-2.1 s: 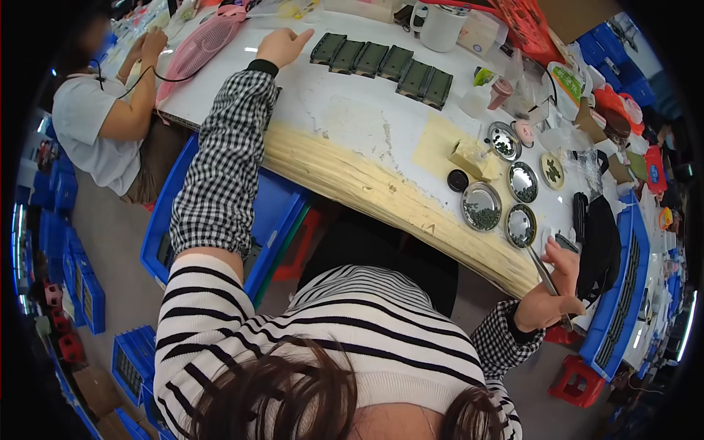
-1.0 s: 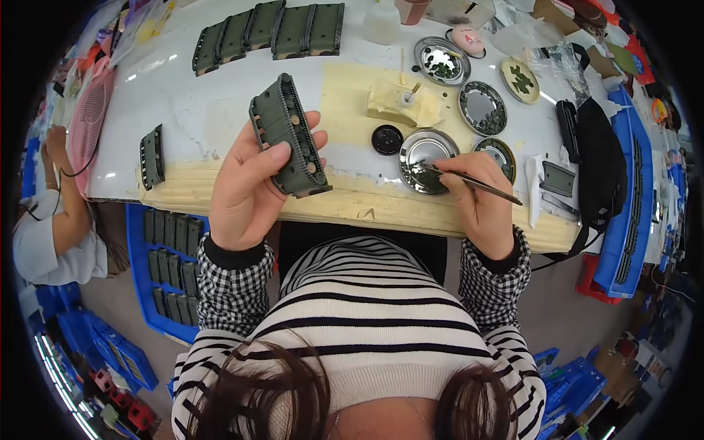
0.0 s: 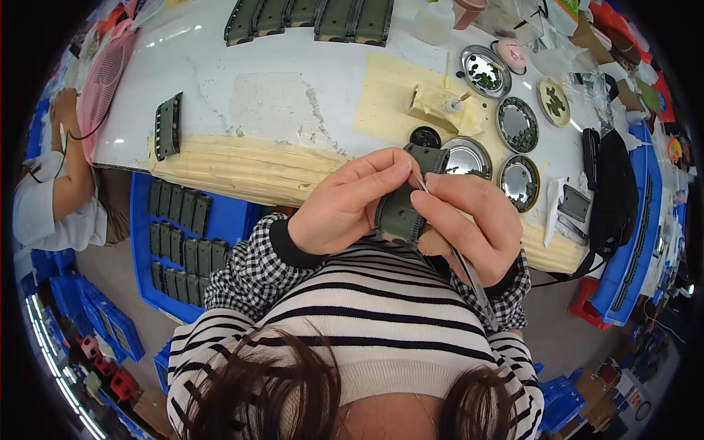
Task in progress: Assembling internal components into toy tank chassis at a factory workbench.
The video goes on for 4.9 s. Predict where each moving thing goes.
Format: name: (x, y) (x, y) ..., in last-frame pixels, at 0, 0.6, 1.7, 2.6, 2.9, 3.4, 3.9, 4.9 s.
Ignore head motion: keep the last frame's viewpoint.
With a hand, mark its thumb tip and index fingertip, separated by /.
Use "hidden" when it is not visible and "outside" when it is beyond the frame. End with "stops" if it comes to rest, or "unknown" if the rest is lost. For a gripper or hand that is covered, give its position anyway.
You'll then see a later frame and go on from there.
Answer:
green camouflage toy tank chassis: (408, 195) (404, 199) (401, 198) (334, 159) (349, 157) (351, 160) (352, 160) (358, 163)
metal tweezers: (456, 253) (493, 217) (490, 212) (502, 183) (492, 222) (488, 219) (486, 219) (478, 243)
left hand: (399, 158)/(413, 180) (391, 167)/(403, 191) (382, 168)/(405, 180) (344, 156)/(353, 121) (346, 144)/(362, 123) (351, 149)/(367, 125) (352, 150)/(366, 125) unknown
right hand: (411, 242)/(420, 194) (458, 207)/(437, 183) (467, 197)/(440, 181) (472, 157)/(459, 152) (466, 206)/(439, 188) (453, 200)/(431, 185) (448, 201)/(429, 184) (442, 227)/(428, 197)

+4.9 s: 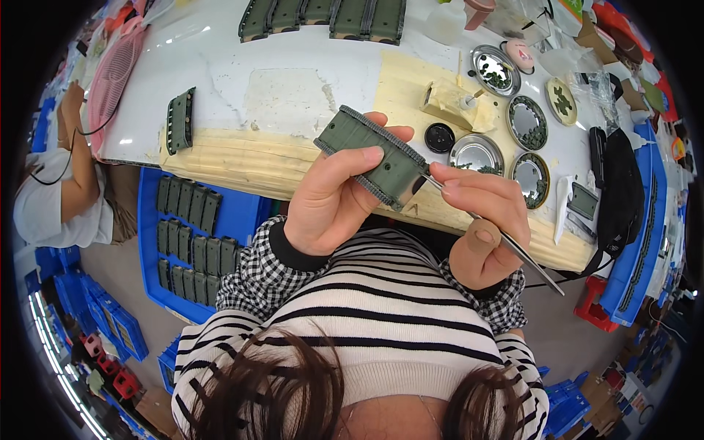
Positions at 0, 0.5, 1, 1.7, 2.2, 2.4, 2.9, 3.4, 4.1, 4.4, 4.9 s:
green camouflage toy tank chassis: (375, 156) (378, 157) (383, 161) (380, 162) (377, 161) (367, 161) (374, 161) (384, 168) (416, 177) (414, 173) (411, 172)
metal tweezers: (495, 233) (489, 239) (494, 243) (492, 243) (489, 243) (543, 214) (518, 187) (511, 198) (497, 221) (509, 208) (497, 201)
right hand: (460, 217)/(446, 188) (459, 214)/(448, 186) (468, 244)/(454, 197) (471, 235)/(453, 196) (473, 236)/(449, 195) (543, 202)/(509, 174) (489, 170)/(489, 168) unknown

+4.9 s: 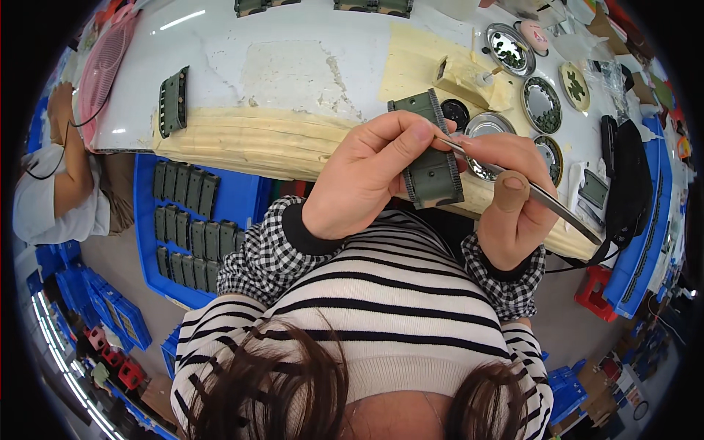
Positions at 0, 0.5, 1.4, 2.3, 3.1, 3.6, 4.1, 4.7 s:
green camouflage toy tank chassis: (426, 150) (421, 151) (376, 109) (391, 111) (392, 112) (404, 127) (423, 137) (408, 101)
metal tweezers: (521, 185) (518, 184) (514, 141) (500, 189) (487, 210) (523, 181) (479, 165) (492, 236)
left hand: (415, 119)/(444, 142) (413, 120)/(440, 142) (363, 111)/(364, 61) (378, 109)/(379, 68) (376, 108)/(383, 61) (381, 115)/(403, 73) (377, 110)/(415, 75) (380, 93)/(388, 39)
right hand: (493, 171)/(471, 143) (496, 160)/(467, 141) (491, 119)/(476, 116) (455, 165)/(438, 150) (429, 189)/(431, 159) (478, 159)/(482, 124) (442, 151)/(444, 108) (437, 213)/(453, 181)

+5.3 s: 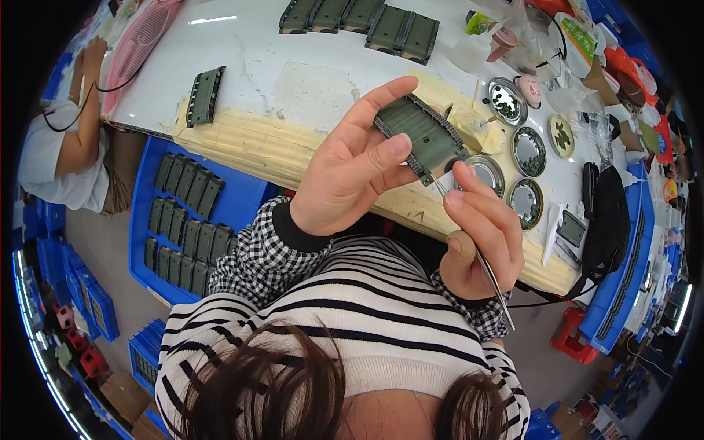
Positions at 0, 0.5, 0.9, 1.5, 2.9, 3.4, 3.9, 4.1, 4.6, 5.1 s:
green camouflage toy tank chassis: (420, 136) (420, 139) (419, 140) (419, 141) (420, 154) (438, 164) (432, 154) (432, 155) (430, 153) (400, 135)
metal tweezers: (476, 249) (475, 246) (479, 245) (474, 244) (492, 241) (483, 186) (483, 180) (481, 182) (470, 187) (480, 239)
right hand: (432, 229)/(446, 197) (432, 227)/(442, 197) (434, 229)/(443, 199) (431, 226)/(440, 196) (467, 213)/(465, 193) (454, 167)/(461, 131) (454, 150)/(457, 126) (451, 154)/(456, 129) (448, 159)/(450, 132) (447, 218)/(463, 184)

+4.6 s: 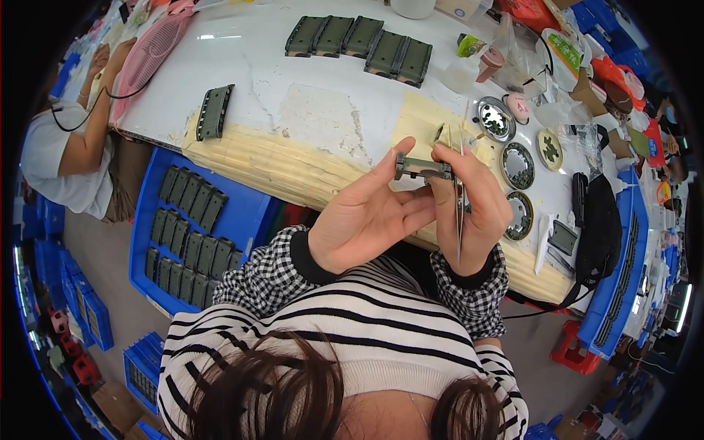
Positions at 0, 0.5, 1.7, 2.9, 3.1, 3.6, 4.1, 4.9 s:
green camouflage toy tank chassis: (424, 168) (395, 152) (397, 157) (399, 147) (398, 145) (403, 146) (394, 154) (382, 152)
metal tweezers: (460, 198) (470, 244) (460, 240) (472, 240) (471, 235) (475, 235) (503, 234) (486, 240)
left hand: (379, 147)/(419, 142) (361, 133)/(378, 110) (365, 142)/(374, 114) (353, 133)/(387, 122) (358, 129)/(390, 123) (359, 132)/(388, 121) (374, 160)/(360, 95) (375, 172)/(342, 94)
right hand: (440, 173)/(441, 148) (439, 226)/(452, 194) (438, 220)/(439, 193) (431, 224)/(454, 194) (430, 220)/(452, 190) (437, 220)/(454, 189) (473, 214)/(463, 193) (457, 210)/(449, 195)

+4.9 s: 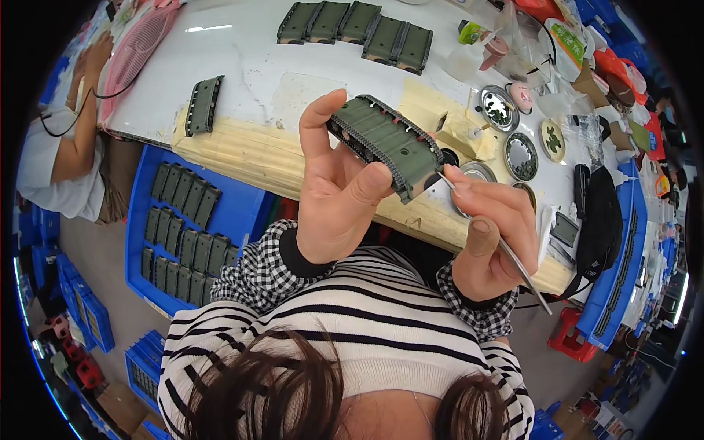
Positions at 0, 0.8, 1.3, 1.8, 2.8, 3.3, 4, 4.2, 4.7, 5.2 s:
green camouflage toy tank chassis: (386, 146) (397, 127) (406, 140) (410, 145) (391, 159) (402, 163) (388, 168) (392, 175) (412, 189) (431, 181)
metal tweezers: (496, 240) (520, 213) (468, 177) (470, 177) (544, 178) (526, 160) (537, 168) (540, 173) (537, 234) (454, 239)
left hand: (380, 169)/(340, 83) (346, 114)/(376, 97) (355, 120)/(396, 114) (358, 126)/(402, 120) (403, 192)/(394, 154) (407, 190)/(403, 158) (401, 191)/(396, 153) (405, 198)/(404, 148) (420, 213)/(421, 160) (445, 214)/(435, 144)
right hand: (465, 208)/(458, 192) (500, 190)/(488, 158) (427, 154)/(443, 123) (422, 159)/(442, 128) (541, 174)/(540, 152) (514, 155)/(515, 146) (526, 162)/(528, 157) (530, 164)/(528, 153) (593, 275)/(537, 210) (424, 229)/(445, 199)

